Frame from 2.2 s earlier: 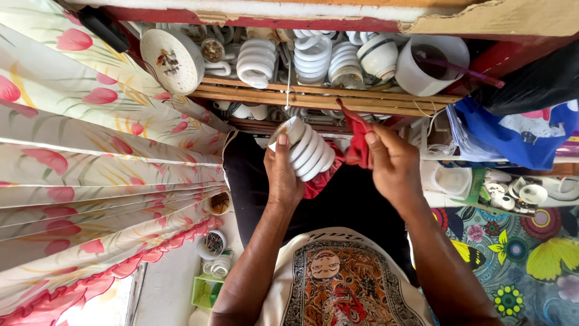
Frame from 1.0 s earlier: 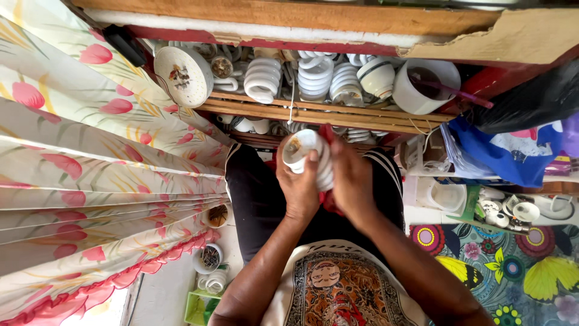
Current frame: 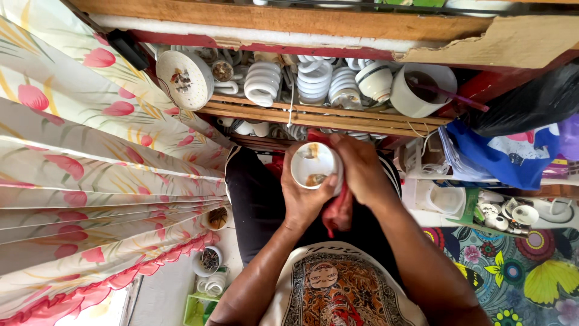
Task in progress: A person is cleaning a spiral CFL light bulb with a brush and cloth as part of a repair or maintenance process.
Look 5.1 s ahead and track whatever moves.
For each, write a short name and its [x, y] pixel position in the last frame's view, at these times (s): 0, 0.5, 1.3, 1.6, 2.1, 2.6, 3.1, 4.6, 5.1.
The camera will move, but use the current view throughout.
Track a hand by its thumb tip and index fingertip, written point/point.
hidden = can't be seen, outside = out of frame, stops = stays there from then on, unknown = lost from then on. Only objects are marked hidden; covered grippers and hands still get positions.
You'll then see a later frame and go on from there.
white spiral CFL bulb: [317, 168] [309, 160] [306, 155] [302, 157] [310, 164] [322, 174] [323, 171] [321, 153] [317, 167]
red cloth: [339, 204] [330, 180] [325, 186] [328, 158] [325, 201] [347, 182] [342, 154] [329, 173] [343, 163]
left hand: [341, 178]/[309, 145] [336, 174]/[305, 139] [328, 159]/[298, 137] [311, 153]/[295, 138] [311, 147]/[308, 137] [306, 154]/[321, 137] [314, 146]/[326, 131] [323, 134]/[322, 140] [314, 132]/[313, 148]
right hand: [334, 137]/[321, 149] [337, 154]/[319, 141] [332, 145]/[323, 130] [322, 170]/[320, 160] [333, 153]/[326, 147] [358, 151]/[348, 148] [345, 162]/[339, 158] [315, 192]/[308, 195] [349, 161]/[344, 164]

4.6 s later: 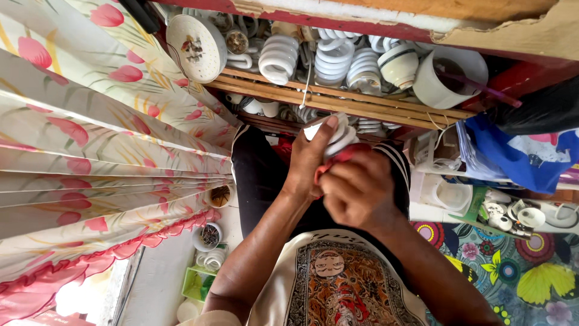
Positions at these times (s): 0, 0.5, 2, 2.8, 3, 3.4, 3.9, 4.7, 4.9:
white spiral CFL bulb: [335, 138] [332, 151] [333, 144] [334, 163] [335, 149] [336, 161] [337, 159] [329, 147] [335, 158]
red cloth: [344, 158] [358, 150] [370, 152] [366, 154] [343, 164] [366, 154] [354, 157] [339, 154] [358, 145]
left hand: [340, 117]/[336, 123] [333, 113]/[328, 130] [336, 128]/[332, 129] [336, 120]/[335, 136] [339, 128]/[335, 137] [340, 119]/[338, 136] [343, 124]/[342, 136] [341, 120]/[332, 131] [337, 121]/[336, 132]
right hand: [328, 178]/[319, 180] [365, 148]/[359, 150] [334, 177]/[326, 179] [367, 165]/[358, 165] [335, 185]/[328, 182] [369, 163]/[360, 160] [343, 174]/[343, 172] [330, 169]/[327, 167] [360, 143]/[357, 140]

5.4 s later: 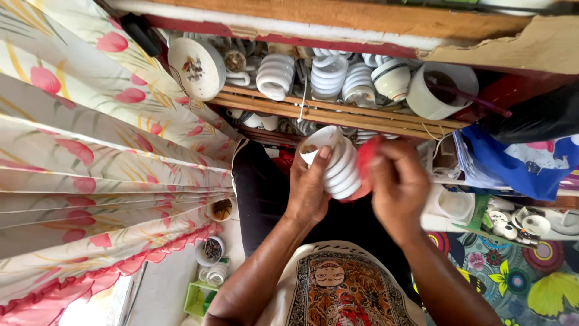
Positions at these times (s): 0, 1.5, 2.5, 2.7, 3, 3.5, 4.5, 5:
white spiral CFL bulb: [333, 162] [318, 150] [328, 157] [325, 151] [314, 152] [317, 151] [313, 148] [321, 154]
red cloth: [366, 165] [343, 146] [352, 148] [353, 147] [334, 150] [330, 192] [332, 147] [338, 175]
left hand: [327, 147]/[321, 137] [341, 160]/[311, 129] [325, 158]/[313, 130] [324, 145]/[311, 124] [330, 157]/[310, 128] [338, 163]/[312, 130] [331, 153]/[316, 129] [341, 172]/[319, 136]
right hand: [375, 156]/[372, 153] [356, 155]/[344, 124] [366, 133]/[346, 141] [370, 135]/[354, 129] [335, 174]/[335, 146] [347, 144]/[332, 124] [330, 165]/[331, 133] [351, 151]/[335, 136]

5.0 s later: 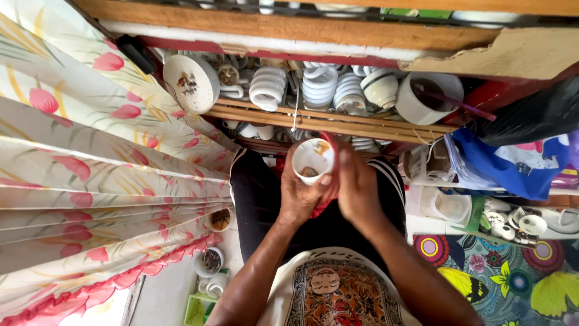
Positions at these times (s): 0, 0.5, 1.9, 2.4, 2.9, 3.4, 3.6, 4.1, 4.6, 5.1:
white spiral CFL bulb: [314, 161] [326, 168] [327, 174] [331, 177] [323, 170] [318, 173] [327, 183] [312, 173] [310, 160] [309, 155]
red cloth: [331, 181] [344, 153] [353, 186] [355, 159] [332, 174] [357, 179] [365, 154] [361, 154] [357, 175] [334, 178]
left hand: [333, 178]/[311, 144] [359, 187]/[319, 142] [337, 172]/[322, 140] [319, 161]/[325, 142] [314, 151]/[320, 134] [298, 142]/[319, 144] [316, 156]/[340, 154] [295, 145]/[327, 152] [291, 139]/[306, 140] [313, 153]/[296, 132]
right hand: [342, 157]/[327, 143] [359, 159]/[340, 138] [348, 164]/[342, 149] [358, 154]/[352, 149] [337, 186]/[331, 175] [364, 150]/[366, 143] [349, 146]/[359, 139] [353, 153]/[366, 129] [359, 178]/[356, 173] [321, 185]/[341, 155]

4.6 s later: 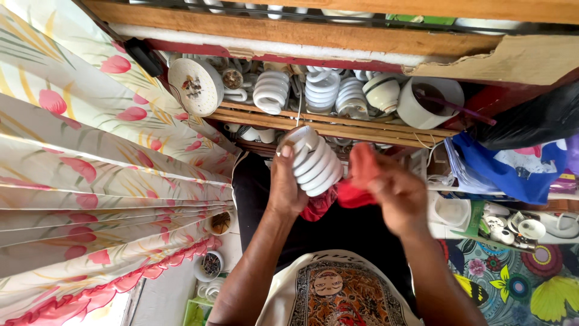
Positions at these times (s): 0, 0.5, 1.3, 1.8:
white spiral CFL bulb: [312, 161] [311, 157] [329, 172] [332, 175]
red cloth: [359, 177] [337, 179] [359, 202] [364, 190]
left hand: [294, 140]/[309, 141] [315, 155]/[299, 134] [343, 174]/[319, 138] [329, 179]/[322, 139]
right hand: [361, 179]/[359, 175] [324, 186]/[344, 157] [340, 146]/[331, 140] [365, 149]/[353, 146]

